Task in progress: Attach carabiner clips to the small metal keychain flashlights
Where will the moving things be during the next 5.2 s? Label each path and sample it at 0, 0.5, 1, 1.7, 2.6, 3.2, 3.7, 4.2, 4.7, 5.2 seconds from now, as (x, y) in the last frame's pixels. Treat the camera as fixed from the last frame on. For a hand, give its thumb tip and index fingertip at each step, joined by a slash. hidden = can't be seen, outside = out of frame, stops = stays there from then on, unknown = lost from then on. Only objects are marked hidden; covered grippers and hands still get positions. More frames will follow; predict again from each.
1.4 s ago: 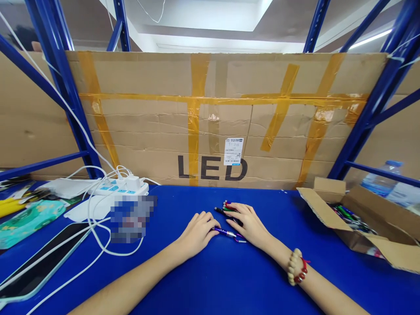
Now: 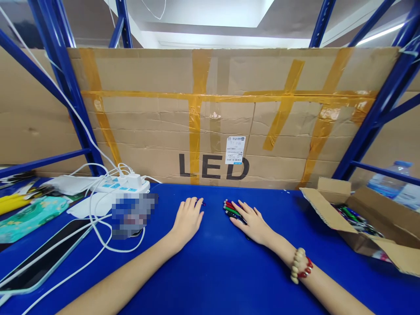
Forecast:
bunch of colored keychain flashlights: (232, 210) (198, 217) (193, 212) (201, 206) (188, 204) stops
black keychain flashlight: (234, 216) hidden hidden (216, 225) (222, 223) (224, 221) (220, 223) (216, 220) (209, 206) (203, 207)
black carabiner clip: hidden hidden hidden hidden hidden hidden hidden (232, 231) (230, 222) (225, 220)
left hand: (202, 211)/(203, 200) (182, 203)/(186, 201) (188, 200)/(189, 205) (206, 219)/(205, 216) (220, 220)/(222, 219) (214, 214)/(215, 214) (205, 206)/(211, 209) (217, 221)/(223, 216) (210, 204)/(212, 211) (219, 212)/(208, 215)
right hand: (231, 218)/(232, 202) (205, 225)/(195, 215) (192, 222)/(190, 211) (221, 228)/(215, 222) (229, 227)/(215, 223) (219, 219)/(213, 225) (217, 220)/(210, 222) (218, 239)/(213, 217) (232, 224)/(226, 221) (227, 220)/(225, 216)

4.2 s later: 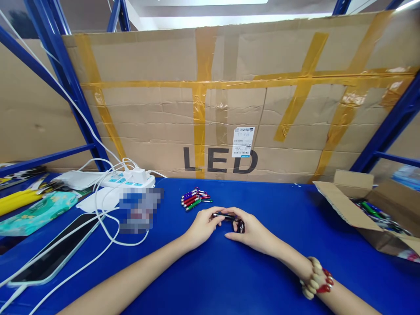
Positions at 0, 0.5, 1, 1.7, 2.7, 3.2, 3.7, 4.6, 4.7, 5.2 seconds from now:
black keychain flashlight: (223, 215) (216, 201) (209, 203) (214, 208) (209, 204) (210, 205) (212, 206) (216, 212) (214, 209) (213, 208)
black carabiner clip: (240, 227) (238, 217) (233, 216) (233, 225) (225, 219) (226, 217) (228, 218) (230, 214) (229, 213) (236, 212)
small metal key ring: hidden (221, 225) (221, 225) hidden hidden hidden hidden (225, 213) (225, 214) (226, 221)
left hand: (225, 216)/(230, 211) (217, 199)/(219, 206) (226, 207)/(215, 211) (232, 213)/(219, 218) (227, 209)/(213, 212) (225, 207)/(215, 212) (228, 211)/(217, 215) (227, 215)/(224, 218) (226, 217)/(221, 216) (232, 223)/(219, 216)
right hand: (226, 235)/(220, 213) (239, 220)/(233, 217) (235, 216)/(233, 211) (228, 221)/(224, 209) (222, 230)/(219, 214) (229, 217)/(218, 208) (227, 216)/(220, 211) (230, 216)/(229, 223) (230, 215)/(229, 223) (237, 211)/(233, 210)

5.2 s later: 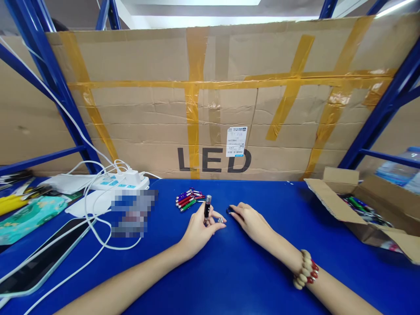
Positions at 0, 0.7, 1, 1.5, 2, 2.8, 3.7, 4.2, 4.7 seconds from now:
black keychain flashlight: (207, 208) (209, 209) (205, 202) (210, 207) (214, 211) (214, 210) (222, 220) (222, 223) (220, 220)
small metal key ring: (220, 220) (216, 223) (215, 225) (219, 220) (221, 210) hidden (230, 219) (230, 222) (228, 217)
left hand: (226, 222)/(213, 216) (227, 225)/(219, 214) (203, 199)/(212, 213) (216, 207)/(219, 206) (221, 212)/(226, 215) (218, 210)/(224, 213) (223, 221)/(231, 220) (223, 225)/(229, 224) (222, 221)/(232, 216)
right hand: (232, 210)/(228, 209) (224, 217)/(219, 218) (222, 222)/(216, 217) (221, 219)/(220, 221) (225, 212)/(219, 212) (227, 223)/(225, 222) (230, 220)/(232, 223) (226, 223)/(233, 230) (227, 217)/(233, 226)

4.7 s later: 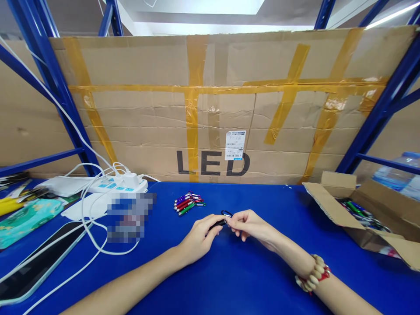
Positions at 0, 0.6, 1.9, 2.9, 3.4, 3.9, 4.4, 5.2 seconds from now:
small metal key ring: (226, 221) (223, 215) (226, 228) (226, 227) (226, 230) (222, 227) (221, 225) (225, 229)
left hand: (220, 226)/(231, 220) (218, 220)/(224, 216) (220, 232)/(223, 236) (221, 230)/(227, 231) (223, 233)/(230, 231) (223, 229)/(227, 230) (223, 227)/(228, 229) (224, 231)/(230, 234)
right hand: (225, 221)/(231, 230) (226, 214)/(224, 213) (223, 229)/(229, 232) (222, 226)/(231, 235) (223, 231)/(229, 237) (219, 229)/(229, 236) (221, 226)/(223, 221) (225, 228)/(225, 230)

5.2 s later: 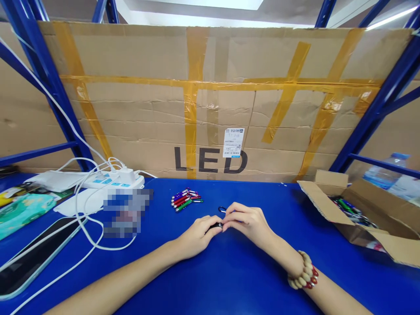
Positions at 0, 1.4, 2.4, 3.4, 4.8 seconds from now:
left hand: (221, 226)/(227, 229) (219, 224)/(226, 225) (220, 229)/(224, 232) (222, 228)/(227, 227) (216, 234)/(215, 237)
right hand: (222, 224)/(222, 226) (219, 219)/(225, 222) (226, 225)/(226, 227) (221, 225)/(225, 227) (215, 227)/(226, 243)

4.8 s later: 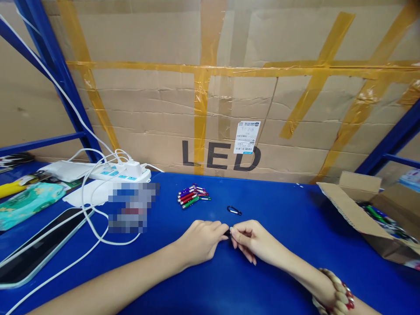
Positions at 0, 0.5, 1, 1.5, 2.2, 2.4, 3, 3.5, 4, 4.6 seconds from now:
black keychain flashlight: (226, 233) (227, 230) (229, 232) (226, 222) (227, 233) (227, 235) (229, 231) (227, 229) (222, 224) (212, 215)
black carabiner clip: (234, 211) (234, 211) (234, 211) (234, 211) (234, 211) (234, 211) (234, 211) (234, 211) (234, 211) (227, 219)
small metal key ring: hidden (233, 229) hidden hidden (233, 233) (232, 234) (234, 229) (233, 227) (231, 220) (215, 205)
left hand: (225, 236)/(223, 239) (228, 235)/(229, 238) (228, 234)/(225, 236) (226, 225)/(232, 221) (226, 236)/(232, 238) (226, 237)/(231, 237) (228, 234)/(231, 234) (230, 232)/(233, 232) (227, 226)/(229, 228) (221, 213)/(217, 220)
right hand: (226, 230)/(237, 248) (230, 232)/(239, 244) (231, 221)/(238, 246) (230, 221)/(235, 228) (229, 233)/(235, 235) (227, 235)/(234, 238) (229, 229)/(240, 239) (229, 227)/(240, 234) (233, 213)/(233, 220) (231, 223)/(230, 226)

